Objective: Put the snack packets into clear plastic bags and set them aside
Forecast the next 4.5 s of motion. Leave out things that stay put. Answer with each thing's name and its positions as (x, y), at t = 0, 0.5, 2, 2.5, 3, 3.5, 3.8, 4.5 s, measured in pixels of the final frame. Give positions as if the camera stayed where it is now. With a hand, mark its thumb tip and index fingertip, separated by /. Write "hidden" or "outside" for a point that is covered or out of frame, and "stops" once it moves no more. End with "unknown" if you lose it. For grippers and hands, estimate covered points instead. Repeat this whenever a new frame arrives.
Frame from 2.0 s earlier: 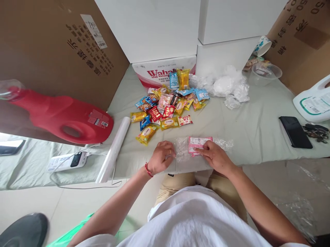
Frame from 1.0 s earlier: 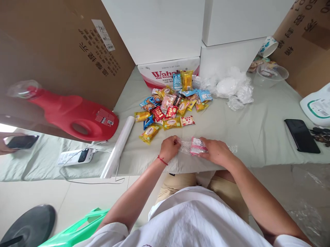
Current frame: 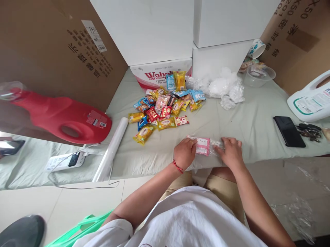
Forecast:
pink snack packet: (202, 146) (192, 143) (266, 99) (265, 82) (263, 81) stops
clear plastic wrap piece: (206, 146) (192, 142) (266, 99) (265, 82) (263, 81) stops
clear plastic wrap piece: (227, 102) (227, 102) (227, 102) (227, 102) (227, 102) (214, 108) (192, 125) (192, 128)
left hand: (194, 145)/(198, 142) (193, 144)/(188, 134) (157, 146)/(154, 141) unknown
right hand: (218, 144)/(221, 140) (199, 141)/(198, 143) (268, 101)/(272, 99) (269, 77)/(267, 78) unknown

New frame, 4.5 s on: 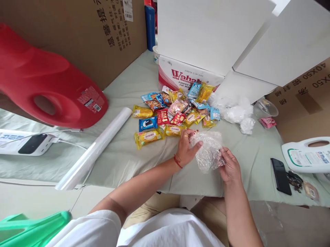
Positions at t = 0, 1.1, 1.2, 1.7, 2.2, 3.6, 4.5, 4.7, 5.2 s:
clear plastic wrap piece: (208, 151) (208, 164) (207, 160) (220, 185) (203, 166) (205, 170) (201, 174) stops
light blue snack packet: (215, 115) (215, 115) (215, 115) (215, 115) (215, 115) (215, 115) (208, 165) (206, 168) (211, 132)
left hand: (203, 141)/(196, 134) (198, 133)/(192, 142) (199, 134)/(194, 143) (197, 162)/(184, 166) (183, 156)/(177, 163) (180, 163)/(183, 150) stops
right hand: (221, 148)/(220, 151) (223, 172)/(222, 169) (205, 171)/(209, 166) (242, 166)/(238, 165) (219, 166)/(218, 157) (224, 149)/(219, 145) (212, 168)/(206, 165) (209, 167)/(202, 163) (212, 131)/(211, 128)

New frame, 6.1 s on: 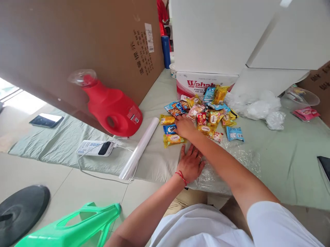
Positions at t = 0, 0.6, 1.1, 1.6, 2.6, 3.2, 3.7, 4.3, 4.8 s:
clear plastic wrap piece: (224, 170) (224, 170) (224, 170) (224, 170) (224, 170) (224, 170) (224, 170) (231, 168) (226, 160)
dark blue snack packet: (170, 129) (217, 145) (220, 163) stops
brown and black snack packet: hidden hidden hidden hidden (220, 138) (219, 159) (231, 167) (232, 166) (230, 161)
left hand: (205, 162)/(204, 151) (205, 162)/(205, 149) (205, 161)/(205, 149) (205, 162)/(204, 149) (207, 163)/(204, 148) (207, 163)/(204, 148) (206, 162)/(203, 148) (204, 155)/(203, 150) (197, 160)/(202, 148)
right hand: (176, 127)/(177, 123) (226, 151)/(220, 149) (221, 138)/(218, 140) (184, 113)/(176, 109) (226, 134)/(225, 126) (223, 166)/(219, 154) (231, 176)/(230, 159) (248, 183)/(243, 180) (236, 156)/(232, 157)

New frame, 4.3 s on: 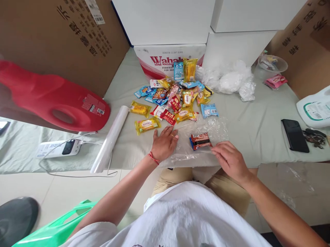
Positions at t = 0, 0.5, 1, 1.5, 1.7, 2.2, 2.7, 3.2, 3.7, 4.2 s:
clear plastic wrap piece: (201, 143) (199, 137) (203, 135) (204, 140) (203, 139) (200, 138) (198, 147) (194, 148) (196, 144) (199, 141)
brown and black snack packet: (201, 141) (204, 137) (201, 139) (207, 137) (207, 138) (196, 141) (196, 138) (191, 142) (196, 145) (196, 145)
left hand: (177, 136)/(179, 131) (171, 141)/(176, 130) (194, 151)/(207, 145) (180, 148)/(181, 153) (182, 136)/(184, 141) (196, 149)/(186, 135) (168, 151)/(168, 155) (163, 153)/(166, 161) (167, 145)/(170, 151) (173, 137)/(174, 121)
right hand: (215, 153)/(210, 151) (208, 132)/(206, 133) (206, 135)/(204, 135) (214, 155)/(210, 157) (214, 141)/(204, 129) (198, 147)/(195, 138) (197, 144)/(195, 133) (193, 149)/(194, 136) (206, 163)/(202, 156) (212, 143)/(211, 146)

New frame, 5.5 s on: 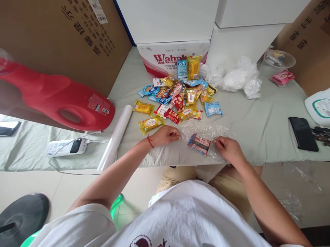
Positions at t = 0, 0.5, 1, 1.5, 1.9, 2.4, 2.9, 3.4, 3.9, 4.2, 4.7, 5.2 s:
clear plastic wrap piece: (202, 140) (203, 142) (203, 142) (202, 142) (202, 142) (200, 139) (200, 140) (198, 141) (192, 141) (192, 139) (200, 143) (202, 146)
brown and black snack packet: (200, 143) (200, 143) (200, 143) (200, 143) (200, 143) (199, 142) (200, 140) (202, 146) (196, 141) (194, 140) (201, 142) (201, 143)
right hand: (215, 141)/(214, 144) (215, 141)/(214, 144) (215, 140)/(214, 144) (215, 140)/(214, 143) (215, 140)/(214, 143) (218, 139)/(217, 142) (206, 127)/(207, 125) (204, 143)/(196, 137) (201, 153)/(187, 144) (202, 152)/(188, 144) (206, 160)/(195, 151) (213, 155)/(213, 155)

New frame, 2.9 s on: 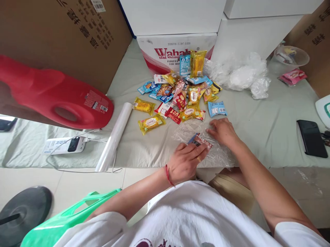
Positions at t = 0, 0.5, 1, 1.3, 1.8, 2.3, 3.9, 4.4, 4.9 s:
clear plastic wrap piece: (202, 143) (200, 143) (194, 143) (193, 141) (203, 146) (204, 148) hidden hidden hidden
brown and black snack packet: (203, 143) (204, 149) (197, 143) (196, 142) (203, 145) (203, 145) hidden hidden hidden
left hand: (197, 159)/(208, 153) (199, 148)/(202, 148) (173, 129)/(171, 127) (188, 137)/(183, 135) (199, 139)/(199, 146) (204, 148)/(198, 139) (222, 145)/(222, 147) (220, 144)/(220, 147) (221, 150)/(221, 148)
right hand: (208, 128)/(210, 126) (206, 146)/(198, 139) (203, 156)/(189, 146) (204, 155)/(189, 146) (208, 164)/(197, 154) (215, 158)/(215, 158) unknown

